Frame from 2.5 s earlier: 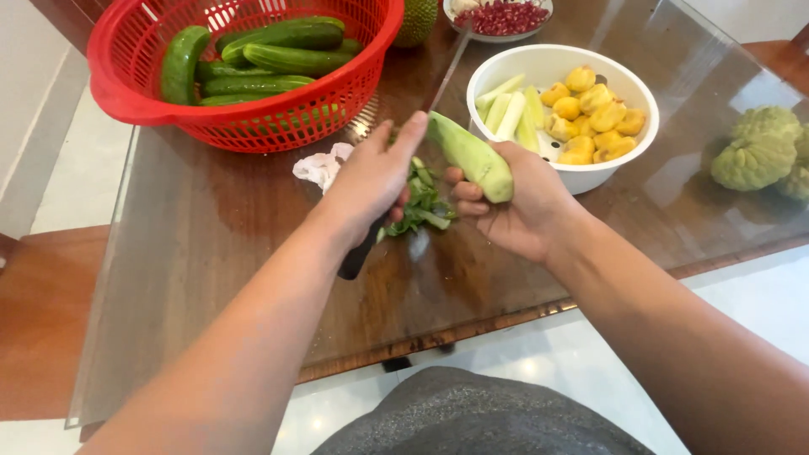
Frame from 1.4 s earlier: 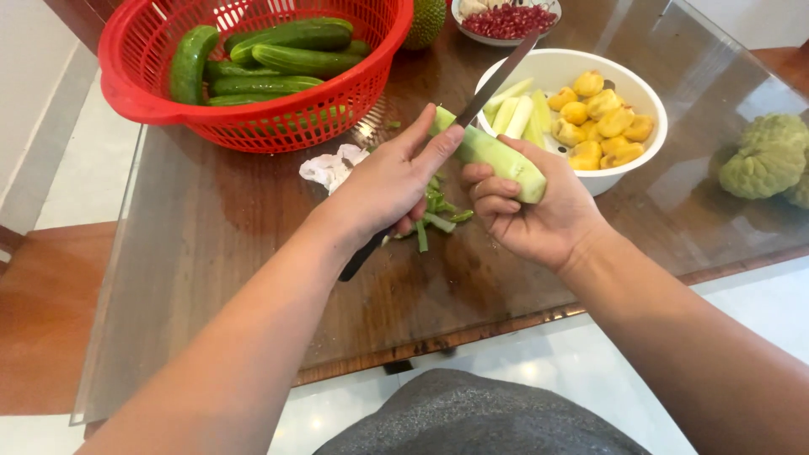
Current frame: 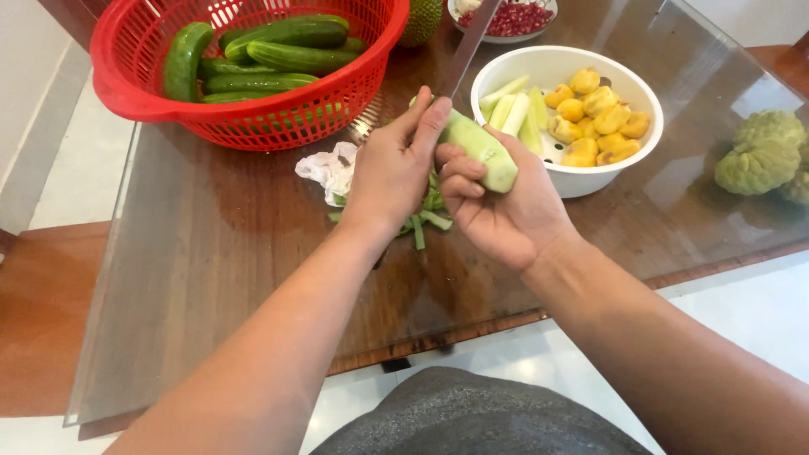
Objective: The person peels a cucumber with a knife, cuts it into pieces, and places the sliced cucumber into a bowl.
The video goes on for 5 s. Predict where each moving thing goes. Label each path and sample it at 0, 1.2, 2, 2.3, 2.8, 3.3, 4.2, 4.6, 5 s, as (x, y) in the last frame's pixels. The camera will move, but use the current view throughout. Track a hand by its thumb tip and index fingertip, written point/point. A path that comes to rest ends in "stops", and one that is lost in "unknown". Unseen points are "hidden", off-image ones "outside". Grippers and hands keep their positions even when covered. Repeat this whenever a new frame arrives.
black-handled kitchen knife: (441, 101) (436, 146) (441, 165) (438, 168) (434, 169) (435, 171) (386, 114) (396, 114) (410, 121)
peeled cucumber: (474, 148) (467, 129) (480, 137) (476, 138) (468, 138) (471, 140) (456, 147) (472, 150) (477, 139)
left hand: (445, 105)/(428, 88) (448, 160)/(389, 133) (417, 163)/(400, 170) (404, 161)/(392, 152) (433, 147)/(405, 132) (374, 173)/(386, 136) (434, 109)/(412, 140) (434, 111)/(431, 133) (418, 85)/(424, 137)
right hand: (483, 128)/(457, 132) (455, 121)/(459, 110) (465, 126)/(470, 116) (464, 128)/(464, 114) (455, 129)/(454, 109) (459, 134)/(461, 125) (469, 146)/(450, 158) (484, 125)/(458, 144) (496, 117)/(466, 137)

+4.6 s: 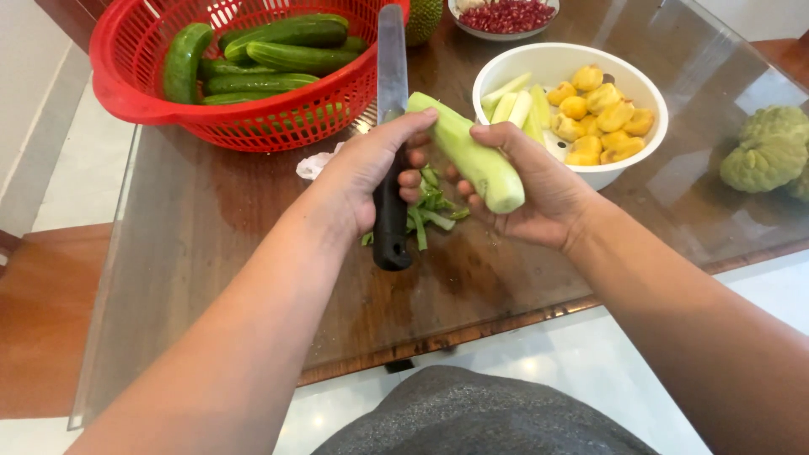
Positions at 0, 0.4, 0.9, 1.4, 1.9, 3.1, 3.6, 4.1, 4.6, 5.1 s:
black-handled kitchen knife: (392, 116) (405, 123) (450, 141) (468, 119) (467, 125) (465, 200) (457, 132) (540, 120) (558, 85) (558, 97)
peeled cucumber: (468, 152) (473, 141) (468, 131) (467, 120) (467, 127) (516, 222) (543, 153) (563, 101) (563, 76) (564, 87)
left hand: (430, 113)/(427, 135) (413, 87)/(420, 139) (458, 105)/(470, 163) (472, 96)/(470, 163) (472, 103)/(463, 163) (469, 168)/(472, 214) (455, 97)/(471, 148) (563, 77)/(567, 113) (574, 62)/(574, 90) (576, 73)/(576, 106)
right hand: (479, 127)/(454, 146) (492, 118)/(462, 139) (495, 119)/(468, 129) (500, 109)/(475, 133) (496, 115)/(473, 134) (506, 187)/(487, 209) (560, 132)/(521, 136) (558, 80)/(532, 78) (578, 67)/(528, 76) (567, 85)/(524, 83)

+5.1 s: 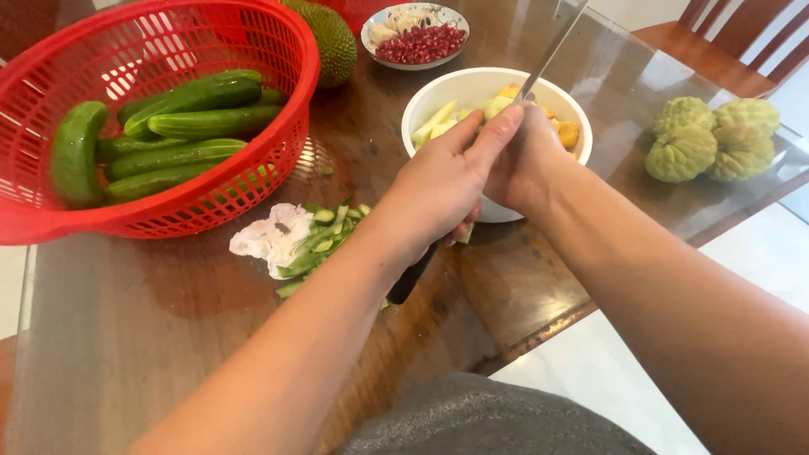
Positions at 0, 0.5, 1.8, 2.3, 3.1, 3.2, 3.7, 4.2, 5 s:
black-handled kitchen knife: (499, 133) (503, 126) (497, 117) (487, 128) (459, 159) (464, 164) (464, 165) (460, 171) (452, 173)
peeled cucumber: (499, 109) (495, 115) (486, 113) (476, 119) (467, 131) (473, 135) (477, 142) (476, 153) (486, 155)
left hand: (513, 111)/(517, 136) (510, 114)/(515, 149) (514, 108)/(453, 110) (507, 104)/(472, 139) (469, 184)/(460, 124) (469, 190)/(453, 124) (476, 191)/(449, 127) (467, 198)/(446, 142) (458, 201)/(455, 146)
right hand: (502, 107)/(459, 109) (518, 104)/(469, 108) (496, 111)/(468, 100) (495, 111)/(467, 109) (505, 100)/(449, 128) (501, 95)/(449, 137) (477, 123)/(462, 140) (470, 139)/(462, 154) (480, 135)/(478, 157)

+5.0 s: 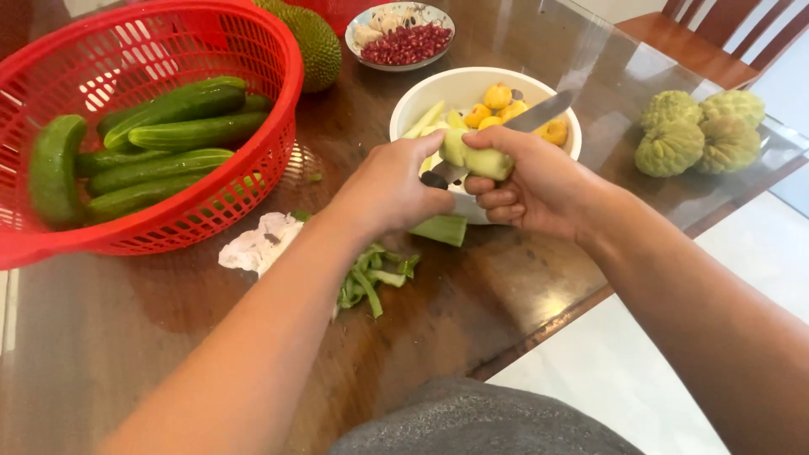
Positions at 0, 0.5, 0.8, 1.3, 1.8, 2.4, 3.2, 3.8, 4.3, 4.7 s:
black-handled kitchen knife: (445, 174) (440, 186) (388, 145) (401, 145) (399, 143) (370, 217) (490, 130) (476, 124) (451, 140) (451, 154)
peeled cucumber: (478, 155) (481, 169) (485, 172) (469, 174) (491, 170) (469, 167) (479, 117) (473, 106) (466, 110) (462, 122)
split cucumber piece: hidden hidden hidden hidden (449, 177) (398, 247) (402, 248) stops
left hand: (451, 202)/(446, 147) (435, 219)/(444, 153) (408, 172)/(389, 112) (456, 148)/(434, 166) (439, 156)/(432, 151) (398, 232)/(381, 224) (499, 130)/(469, 118) (493, 119)/(451, 104) (493, 157)/(430, 95) (470, 178)/(427, 108)
right hand: (471, 136)/(470, 158) (478, 152)/(480, 174) (483, 160)/(482, 178) (445, 172)/(438, 152) (467, 172)/(467, 144) (461, 144)/(454, 161) (502, 109)/(487, 117) (489, 94)/(486, 104) (495, 102)/(475, 110) (482, 110)/(464, 119)

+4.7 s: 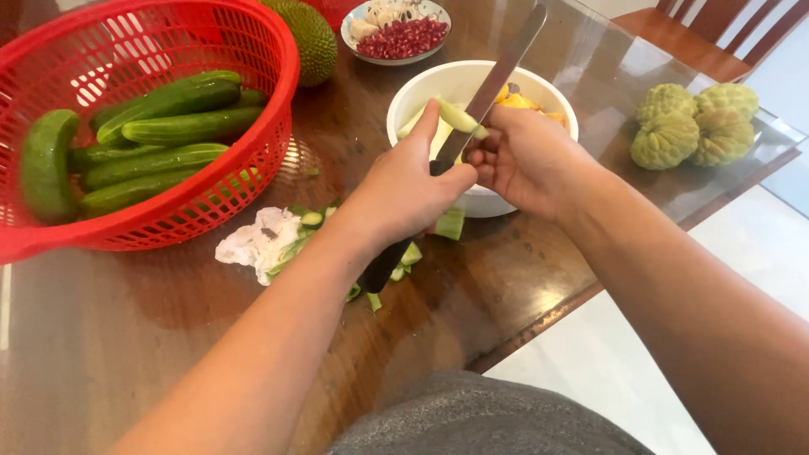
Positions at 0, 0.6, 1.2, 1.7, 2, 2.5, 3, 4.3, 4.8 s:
black-handled kitchen knife: (449, 152) (443, 141) (442, 150) (407, 144) (427, 142) (433, 139) (410, 131) (364, 173) (358, 175)
peeled cucumber: (460, 119) (454, 128) (459, 127) (466, 142) (462, 172) (464, 185) (478, 127) (459, 158) (459, 158)
split cucumber piece: (410, 252) (410, 252) (410, 252) (410, 252) (410, 252) (410, 252) (410, 252) (390, 238) (378, 241)
left hand: (468, 176)/(425, 105) (455, 169)/(420, 96) (451, 177)/(423, 102) (421, 161)/(399, 93) (442, 158)/(418, 113) (462, 150)/(457, 161) (439, 148)/(435, 131) (380, 189)/(347, 147) (377, 189)/(344, 152)
right hand: (480, 107)/(462, 116) (471, 124)/(460, 126) (471, 125)/(468, 126) (474, 130)/(462, 142) (468, 127)/(442, 146) (449, 137)/(438, 149) (499, 107)/(489, 117) (404, 254)/(414, 235) (392, 264)/(399, 235)

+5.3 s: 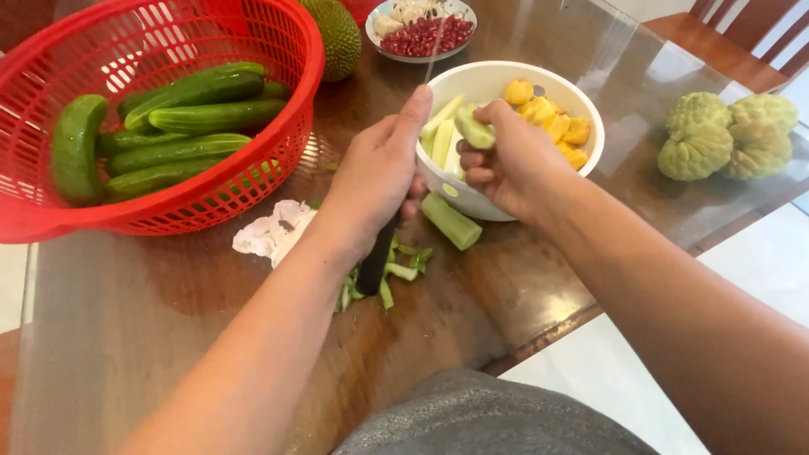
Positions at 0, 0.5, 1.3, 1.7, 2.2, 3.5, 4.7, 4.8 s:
black-handled kitchen knife: (411, 139) (502, 129) (493, 120) (479, 119) (467, 125) (470, 133) (460, 169) (459, 169)
split cucumber piece: (475, 126) (501, 97) (487, 97) (478, 97) (468, 106) (478, 115) (491, 151) (492, 153)
left hand: (421, 92)/(442, 138) (522, 122)/(512, 132) (512, 120)/(480, 107) (513, 108)/(463, 98) (511, 100)/(482, 113) (481, 155)/(478, 110) (474, 199)/(473, 124) (469, 201)/(469, 128)
right hand: (483, 117)/(475, 128) (529, 84)/(506, 92) (509, 101)/(496, 102) (494, 119)/(497, 108) (493, 109)/(500, 110) (498, 105)/(492, 113) (493, 148)/(480, 160) (494, 151)/(479, 158)

